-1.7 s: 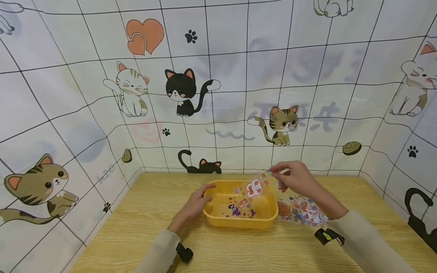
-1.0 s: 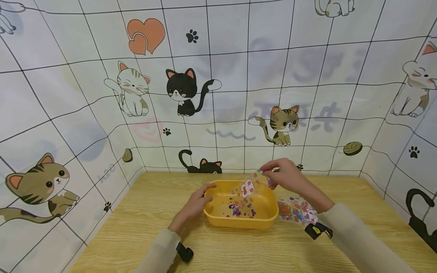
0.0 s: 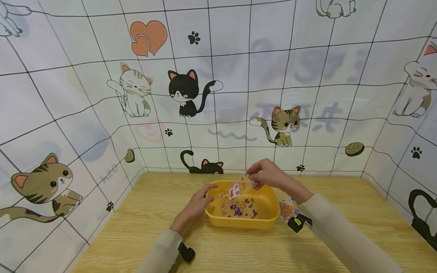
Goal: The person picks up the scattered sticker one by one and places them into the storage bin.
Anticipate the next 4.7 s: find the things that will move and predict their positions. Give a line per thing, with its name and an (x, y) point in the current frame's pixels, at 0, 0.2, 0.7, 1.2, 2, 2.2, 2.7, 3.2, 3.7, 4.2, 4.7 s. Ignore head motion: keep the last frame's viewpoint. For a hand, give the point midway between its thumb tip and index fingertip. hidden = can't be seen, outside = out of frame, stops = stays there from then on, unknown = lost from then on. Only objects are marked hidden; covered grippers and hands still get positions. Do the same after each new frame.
clear sticker sheet with white cat and red bow: (235, 191) (233, 192) (232, 196) (232, 198) (235, 202) (235, 204) stops
right hand: (250, 175) (249, 176) (247, 179) (248, 183) (255, 190) (255, 192) (258, 195) (259, 199) stops

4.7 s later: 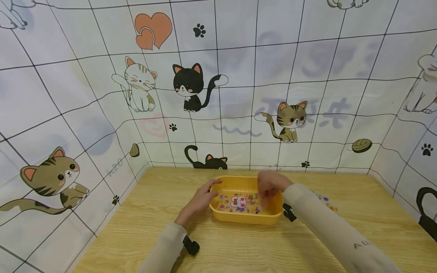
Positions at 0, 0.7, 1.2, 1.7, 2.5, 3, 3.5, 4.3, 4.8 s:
right hand: (264, 198) (264, 201) (264, 202) (263, 202) (266, 190) (282, 180) (306, 191) (332, 203) (335, 208)

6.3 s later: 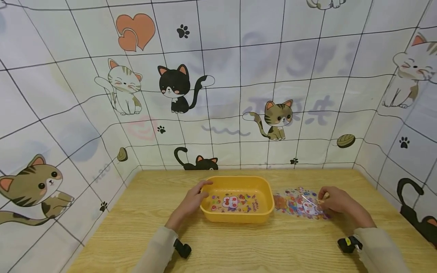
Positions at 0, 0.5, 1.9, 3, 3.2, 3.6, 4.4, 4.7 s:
clear sticker sheet with white cat and brown bear: (302, 205) (301, 205) (304, 202) (308, 197) (307, 195) (308, 192) stops
right hand: (323, 203) (324, 198) (325, 194) (327, 183) (328, 181) (329, 179) (331, 174) (330, 174)

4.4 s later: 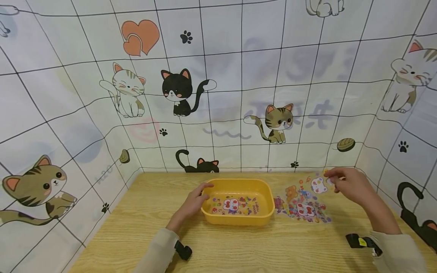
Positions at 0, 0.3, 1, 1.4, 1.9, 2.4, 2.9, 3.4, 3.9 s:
clear sticker sheet with white cat and brown bear: (310, 188) (309, 188) (309, 187) (309, 187) (313, 186) (311, 185) (307, 184) (301, 180) (290, 168)
right hand: (331, 177) (330, 177) (329, 175) (328, 175) (327, 174) (325, 173) (321, 173) (313, 168) (301, 158)

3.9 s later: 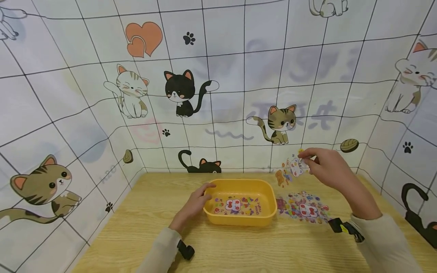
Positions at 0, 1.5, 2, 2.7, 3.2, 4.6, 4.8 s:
clear sticker sheet with white cat and brown bear: (292, 169) (237, 181) (227, 186) (231, 196) (238, 199) (237, 205) (237, 205)
right hand: (303, 159) (243, 165) (235, 169) (239, 181) (249, 184) (254, 193) (253, 196)

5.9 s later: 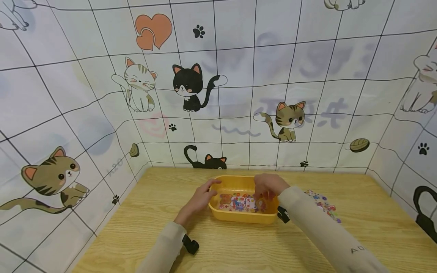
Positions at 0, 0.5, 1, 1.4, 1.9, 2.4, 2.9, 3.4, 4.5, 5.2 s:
right hand: (259, 197) (259, 198) (259, 197) (257, 191) (267, 177) (297, 184) (316, 195) (327, 203) (333, 210) (333, 210)

